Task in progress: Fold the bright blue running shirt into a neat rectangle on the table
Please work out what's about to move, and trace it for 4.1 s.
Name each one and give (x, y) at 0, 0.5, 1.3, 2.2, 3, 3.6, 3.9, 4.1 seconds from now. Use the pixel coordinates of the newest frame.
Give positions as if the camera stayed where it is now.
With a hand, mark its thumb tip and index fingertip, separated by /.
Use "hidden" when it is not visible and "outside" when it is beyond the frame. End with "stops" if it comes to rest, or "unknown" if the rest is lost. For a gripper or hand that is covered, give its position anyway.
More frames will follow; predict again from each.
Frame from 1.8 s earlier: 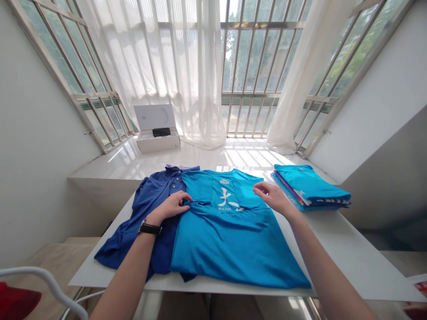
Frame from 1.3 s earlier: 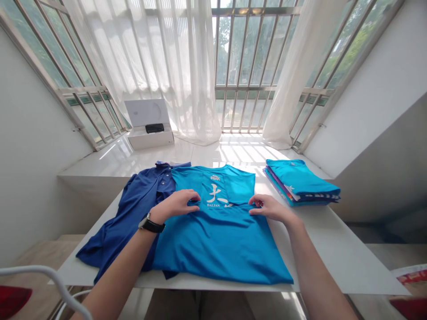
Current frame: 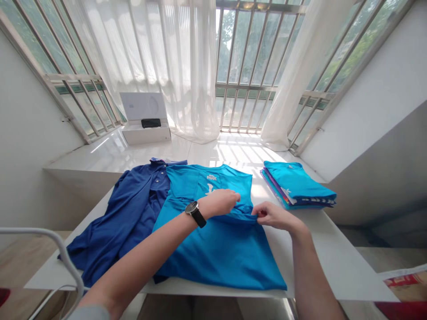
left hand: (233, 204)/(237, 204) (252, 215)/(254, 217) (243, 206)/(238, 202) (176, 204)/(176, 203) (173, 201)/(169, 203) (177, 202)/(176, 202) (176, 201)/(175, 204) (173, 201)/(172, 201)
right hand: (260, 222)/(256, 224) (260, 221)/(259, 221) (245, 201)/(250, 205) (245, 205)/(252, 208) (247, 205)/(252, 208) (246, 205)/(248, 204) (245, 205)/(251, 210) (246, 205)/(251, 208)

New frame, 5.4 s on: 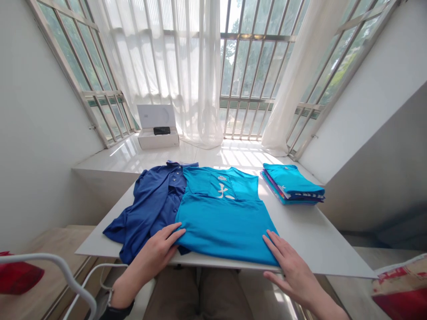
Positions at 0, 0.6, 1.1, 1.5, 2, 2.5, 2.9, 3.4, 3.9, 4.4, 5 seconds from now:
bright blue running shirt: (224, 215) (226, 220) (225, 220) (226, 218) (226, 211) (227, 194) stops
left hand: (174, 244)/(187, 232) (175, 242)/(183, 242) (180, 249)/(184, 246) (181, 239)/(178, 236) (181, 219)/(181, 216) (203, 172)/(199, 171) (199, 175)/(196, 169) (192, 174)/(193, 173) (195, 171)/(192, 174) (189, 168)/(188, 171) (193, 168)/(192, 168)
right hand: (266, 270)/(263, 237) (282, 278)/(272, 262) (291, 275)/(283, 263) (296, 265)/(290, 258) (297, 240)/(290, 235) (254, 178)/(260, 184) (255, 181)/(256, 182) (254, 183)/(256, 179) (254, 183)/(255, 180) (257, 182)/(258, 183) (257, 182)/(259, 183)

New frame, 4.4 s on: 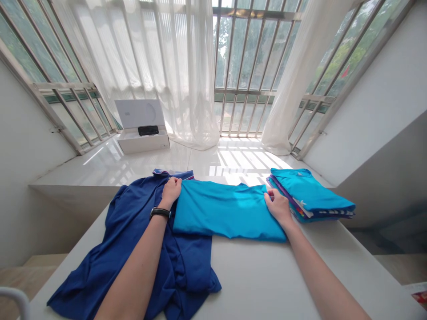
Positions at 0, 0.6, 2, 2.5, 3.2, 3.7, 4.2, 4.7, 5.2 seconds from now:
bright blue running shirt: (227, 210) (228, 211) (228, 210) (230, 207) (231, 207) (234, 202) (235, 201) (234, 191) (241, 229)
left hand: (181, 179)/(180, 183) (185, 180)/(185, 180) (212, 198)/(209, 185) (205, 204)/(206, 194) (220, 228)/(223, 221) (223, 209)/(221, 209) (203, 217)/(206, 215) (197, 183)/(202, 181) (195, 180)/(196, 177)
right hand: (266, 194)/(266, 195) (267, 194)/(267, 195) (230, 220)/(232, 202) (241, 212)/(240, 195) (243, 208)/(243, 195) (226, 224)/(222, 211) (235, 215)/(228, 211) (265, 206)/(258, 201) (276, 199)/(267, 196)

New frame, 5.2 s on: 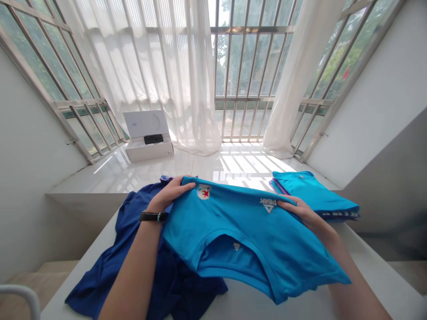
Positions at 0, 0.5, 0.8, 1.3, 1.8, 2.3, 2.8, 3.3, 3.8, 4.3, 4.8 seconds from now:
bright blue running shirt: (244, 231) (234, 218) (246, 182) (233, 217) (230, 216) (231, 216) (249, 222) (247, 218) (246, 214) stops
left hand: (197, 184)/(199, 182) (199, 186)/(199, 186) (194, 175)/(195, 171) (205, 202)/(205, 201) (200, 207)/(196, 207) (208, 219)/(200, 218) (231, 242)/(222, 240) (256, 247)/(247, 218) (249, 254)/(242, 214) (237, 252)/(234, 213) (245, 256)/(241, 218)
right hand: (275, 201)/(268, 199) (269, 196)/(269, 195) (288, 190)/(289, 185) (267, 217)/(271, 219) (261, 215)/(262, 215) (256, 201)/(262, 192) (257, 205)/(264, 194) (246, 213)/(248, 200) (244, 209)/(247, 196) (238, 208)/(241, 196) (245, 212)/(246, 199)

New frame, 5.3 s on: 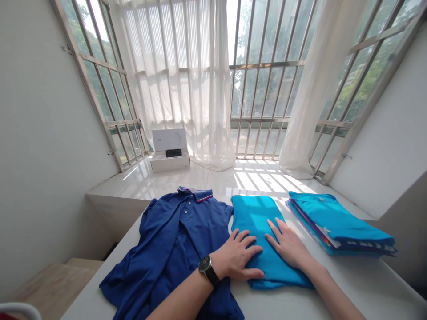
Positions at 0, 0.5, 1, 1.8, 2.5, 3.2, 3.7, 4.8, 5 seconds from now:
bright blue running shirt: (263, 236) (261, 237) (261, 237) (261, 237) (261, 237) (246, 238) (248, 236) (247, 233) (246, 232)
navy polo shirt: (173, 250) (170, 254) (166, 257) (163, 260) (158, 253) stops
left hand: (266, 280)/(264, 249) (235, 243)/(236, 227) (199, 216)/(210, 208) (157, 287)/(168, 261) (264, 265)/(259, 234) (232, 294)/(237, 268) (233, 255)/(231, 255) (248, 295)/(245, 286) (243, 277)/(242, 279)
right hand: (265, 235)/(267, 221) (265, 235)/(267, 221) (265, 234)/(267, 221) (264, 234)/(266, 220) (257, 235)/(261, 221) (252, 237)/(255, 222) (249, 243)/(247, 235) (247, 234)/(261, 246) (247, 234)/(260, 246)

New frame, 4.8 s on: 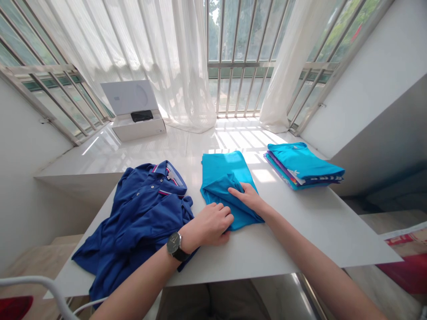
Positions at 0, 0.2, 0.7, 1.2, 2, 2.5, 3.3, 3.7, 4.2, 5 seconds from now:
left hand: (230, 232)/(227, 227) (225, 221)/(224, 222) (224, 202)/(224, 204) (226, 236)/(226, 220) (226, 211)/(219, 213) (218, 206)/(216, 202) (206, 224)/(211, 220) (228, 215)/(225, 193) (224, 229)/(222, 194) (220, 210)/(218, 204)
right hand: (228, 188)/(241, 194) (228, 188)/(240, 195) (229, 187)/(238, 194) (229, 188)/(239, 195) (231, 187)/(238, 193) (232, 187)/(236, 193) (227, 209)/(223, 198) (225, 221)/(220, 193) (235, 210)/(231, 186) (246, 205)/(243, 199)

